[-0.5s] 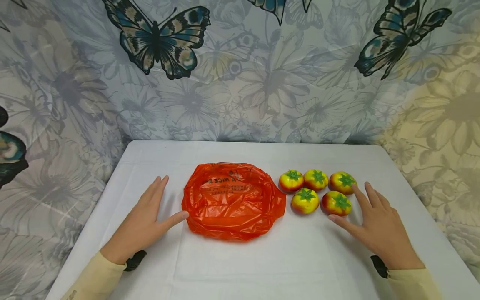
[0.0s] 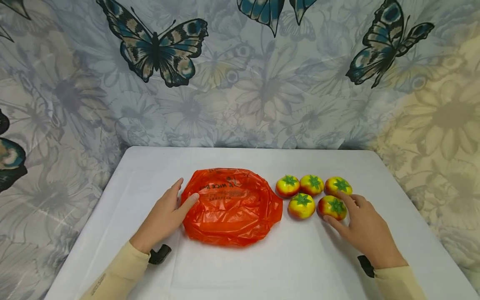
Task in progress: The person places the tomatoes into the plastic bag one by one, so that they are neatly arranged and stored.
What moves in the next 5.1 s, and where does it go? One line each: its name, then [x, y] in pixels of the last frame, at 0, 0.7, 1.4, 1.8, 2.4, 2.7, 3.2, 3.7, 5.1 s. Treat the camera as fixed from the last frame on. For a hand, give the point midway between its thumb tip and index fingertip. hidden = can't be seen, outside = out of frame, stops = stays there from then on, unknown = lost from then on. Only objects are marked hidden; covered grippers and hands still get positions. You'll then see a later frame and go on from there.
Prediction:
yellow-red tomato: [331, 208] [330, 208] [321, 191] [273, 179] [219, 183] [211, 186] [210, 189] stops
right hand: [338, 207] [333, 207] [321, 189] [275, 179] [219, 184] [212, 187] [210, 190] [218, 186] [304, 203]

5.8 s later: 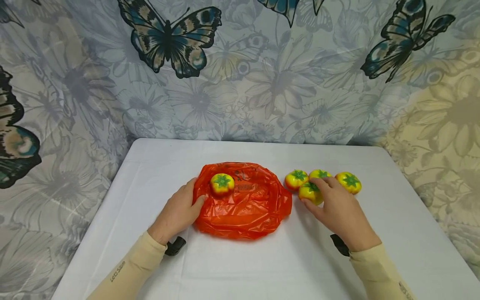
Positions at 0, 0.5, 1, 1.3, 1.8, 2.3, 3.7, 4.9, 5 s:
yellow-red tomato: [311, 194] [282, 182] [253, 178] [248, 180] stops
right hand: [315, 192] [284, 181] [254, 177] [249, 178] [248, 179] [246, 182] [339, 166] [349, 178] [349, 177]

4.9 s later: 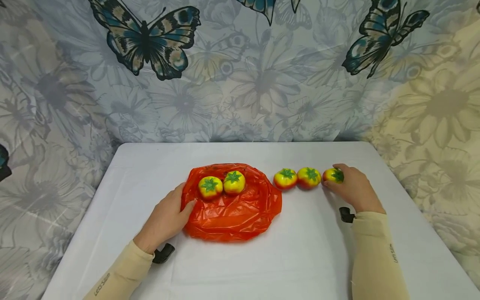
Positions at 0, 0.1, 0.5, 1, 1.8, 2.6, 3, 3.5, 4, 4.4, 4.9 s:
yellow-red tomato: [334, 178] [335, 177] [334, 173] [324, 170] [250, 192] [211, 212] [206, 214] [205, 215] [209, 213] stops
right hand: [338, 175] [337, 175] [338, 170] [325, 166] [248, 191] [210, 212] [206, 216] [203, 217] [206, 215] [262, 187] [309, 173]

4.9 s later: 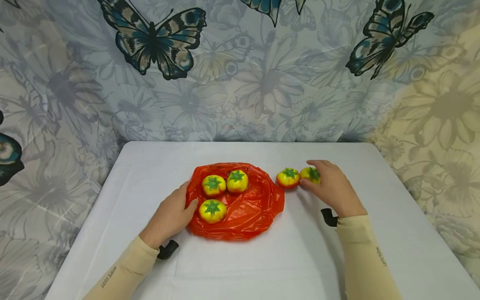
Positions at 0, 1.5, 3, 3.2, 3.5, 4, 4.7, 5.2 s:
yellow-red tomato: [311, 178] [317, 172] [242, 195] [240, 200] [238, 206] [238, 212] stops
right hand: [311, 173] [319, 171] [244, 197] [241, 202] [239, 208] [239, 216] [240, 219] [243, 210]

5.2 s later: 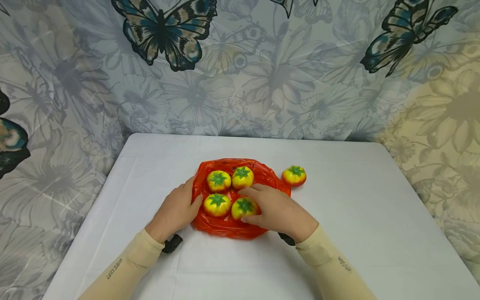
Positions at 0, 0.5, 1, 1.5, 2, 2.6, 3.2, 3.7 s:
yellow-red tomato: [294, 176] [294, 176] [293, 176] [294, 175] [294, 170] [269, 181] [259, 186] [260, 186]
right hand: [248, 208] [293, 167] [295, 172] [297, 172] [295, 168] [269, 181] [259, 187] [259, 188]

